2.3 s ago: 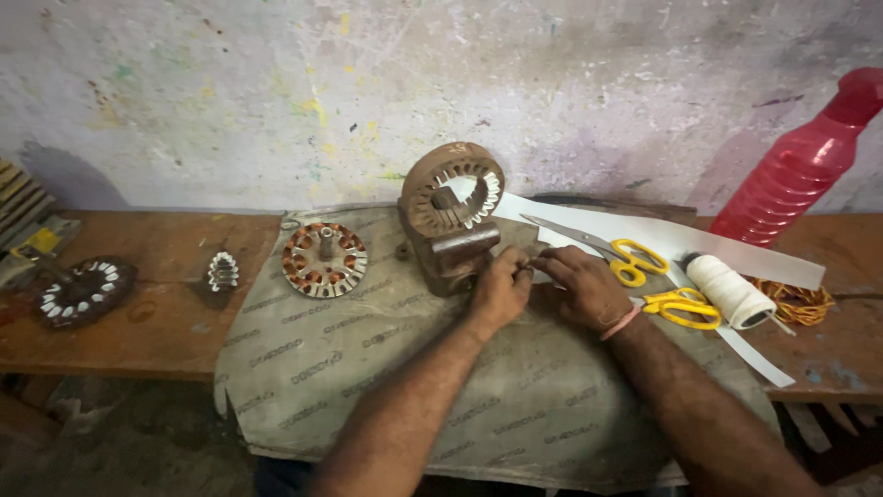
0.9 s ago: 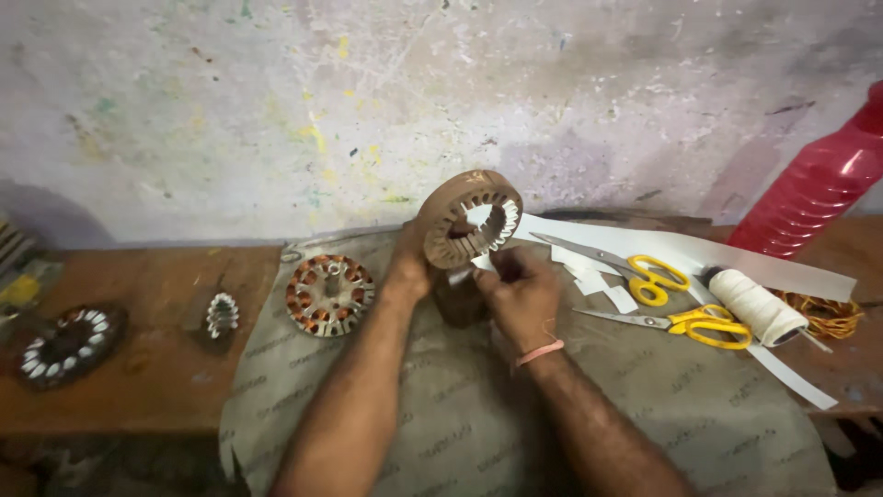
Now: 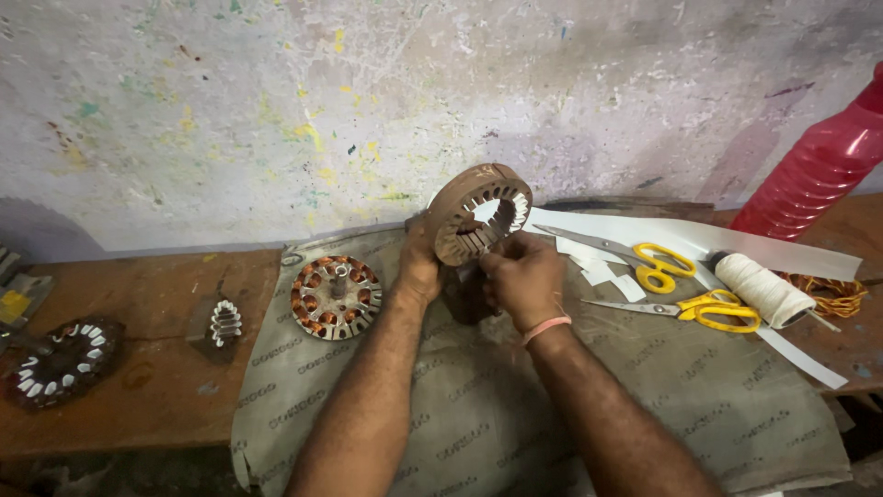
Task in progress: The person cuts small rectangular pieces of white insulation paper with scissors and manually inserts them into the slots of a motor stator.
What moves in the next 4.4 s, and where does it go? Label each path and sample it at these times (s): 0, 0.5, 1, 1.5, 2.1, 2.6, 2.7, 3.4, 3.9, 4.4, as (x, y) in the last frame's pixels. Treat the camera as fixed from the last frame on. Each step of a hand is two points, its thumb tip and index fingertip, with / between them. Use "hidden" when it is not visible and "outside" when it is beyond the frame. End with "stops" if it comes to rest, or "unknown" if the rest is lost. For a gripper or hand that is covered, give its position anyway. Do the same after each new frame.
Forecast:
left hand: (451, 227)/(464, 211) (446, 222)/(463, 210) (447, 225)/(461, 211) (428, 215)/(472, 206) (430, 217)/(472, 230) (440, 213)/(474, 212) (441, 219)/(469, 195) (482, 225)/(496, 191) (488, 218)/(501, 187) (471, 224)/(479, 215)
right hand: (485, 255)/(492, 259) (486, 256)/(490, 251) (480, 264)/(497, 258) (496, 272)/(503, 266) (490, 257)/(496, 258) (494, 274)/(497, 263) (494, 280)/(493, 261) (491, 289)/(495, 257) stops

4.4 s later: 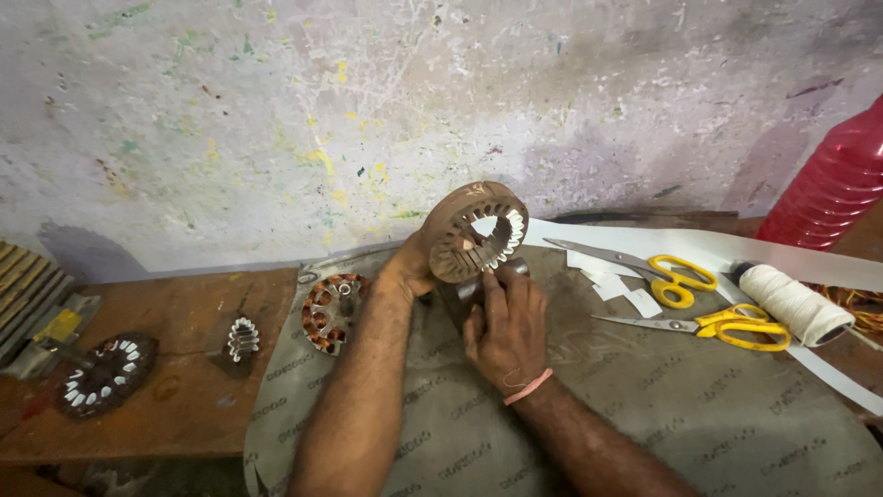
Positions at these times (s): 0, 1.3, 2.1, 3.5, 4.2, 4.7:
yellow-handled scissors: (705, 327) (705, 327) (705, 327) (736, 321) (522, 252) (471, 291)
left hand: (465, 239)/(475, 230) (460, 234)/(471, 228) (406, 203)/(445, 200) (412, 204)/(421, 199) (507, 308)/(515, 317) (480, 312)/(425, 251)
right hand: (477, 311)/(488, 269) (498, 301)/(501, 264) (529, 275)/(520, 265) (672, 323)/(661, 313) (623, 259)/(722, 187) (489, 304)/(468, 280)

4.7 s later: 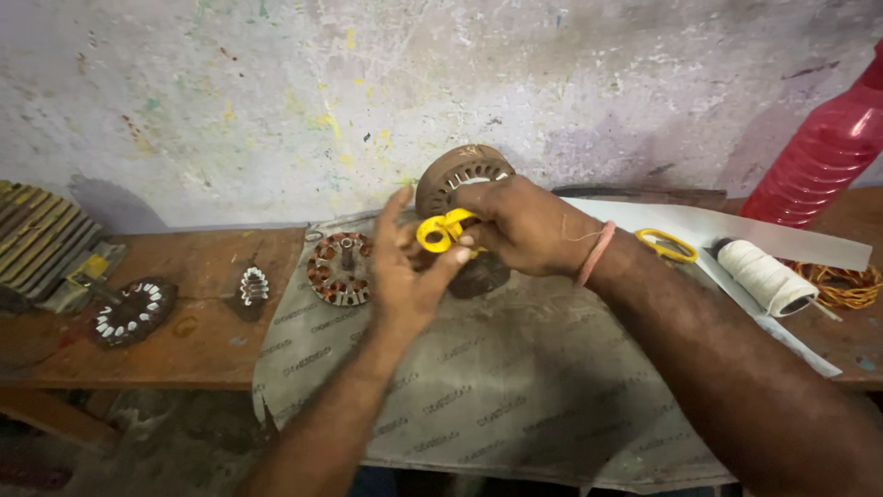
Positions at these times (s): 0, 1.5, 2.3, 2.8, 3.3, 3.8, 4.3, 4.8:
yellow-handled scissors: (453, 233) (438, 253) (447, 255) (440, 263) (438, 265) (434, 271) (441, 273) (415, 324)
left hand: (457, 248)/(413, 194) (421, 253)/(419, 227) (438, 259)/(431, 235) (414, 271)/(408, 254) (422, 274)/(417, 253) (425, 279)/(416, 261) (429, 281)/(418, 261) (400, 341)/(387, 324)
right hand: (463, 239)/(446, 218) (514, 239)/(506, 223) (514, 239)/(504, 229) (512, 240)/(505, 229) (510, 240)/(501, 232) (507, 240)/(503, 235) (498, 239)/(509, 228) (503, 238)/(515, 225)

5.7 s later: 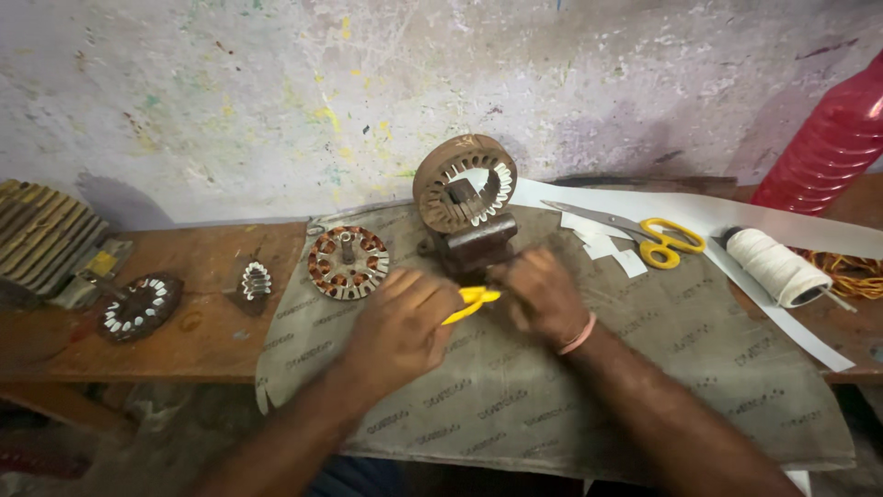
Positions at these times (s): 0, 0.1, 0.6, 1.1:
yellow-handled scissors: (480, 297) (512, 271) (565, 215) (569, 234)
left hand: (447, 318)/(458, 299) (464, 303)/(461, 264) (412, 162)/(440, 159) (409, 161)/(441, 154)
right hand: (508, 294)/(492, 269) (543, 265)/(532, 251) (553, 246)/(567, 234) (480, 279)/(488, 277)

